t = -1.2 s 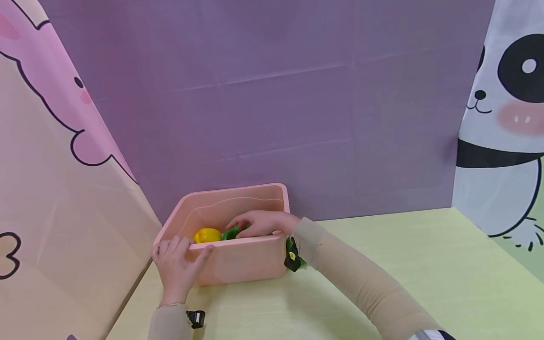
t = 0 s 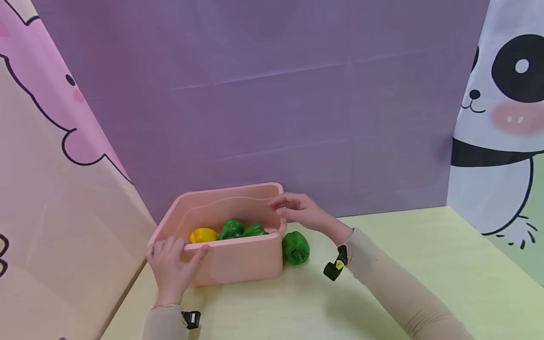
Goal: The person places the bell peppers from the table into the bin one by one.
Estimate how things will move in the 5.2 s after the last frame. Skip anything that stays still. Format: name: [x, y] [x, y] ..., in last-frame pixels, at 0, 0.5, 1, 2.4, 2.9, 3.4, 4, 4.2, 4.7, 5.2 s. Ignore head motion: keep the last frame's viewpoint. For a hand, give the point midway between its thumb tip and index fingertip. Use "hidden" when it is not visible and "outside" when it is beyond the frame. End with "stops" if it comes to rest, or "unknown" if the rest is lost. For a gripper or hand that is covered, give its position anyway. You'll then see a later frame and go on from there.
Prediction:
green bell pepper: [296, 248] [296, 248] [295, 248] [301, 255] [310, 254] [313, 249] [319, 245] [319, 245] [320, 241] [321, 236]
right hand: [266, 209] [286, 217] [284, 235] [283, 248] [291, 247] [294, 243] [299, 238] [301, 238] [301, 235] [301, 231]

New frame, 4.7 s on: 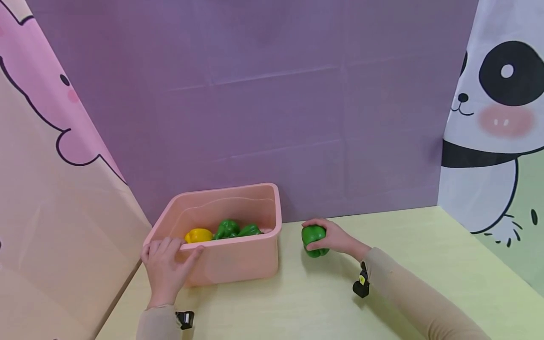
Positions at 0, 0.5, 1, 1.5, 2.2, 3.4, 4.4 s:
green bell pepper: [315, 241] [316, 236] [314, 231] [314, 225] [315, 215] [311, 206] [304, 195]
right hand: [297, 235] [297, 230] [296, 226] [295, 219] [297, 208] [293, 200] [286, 189]

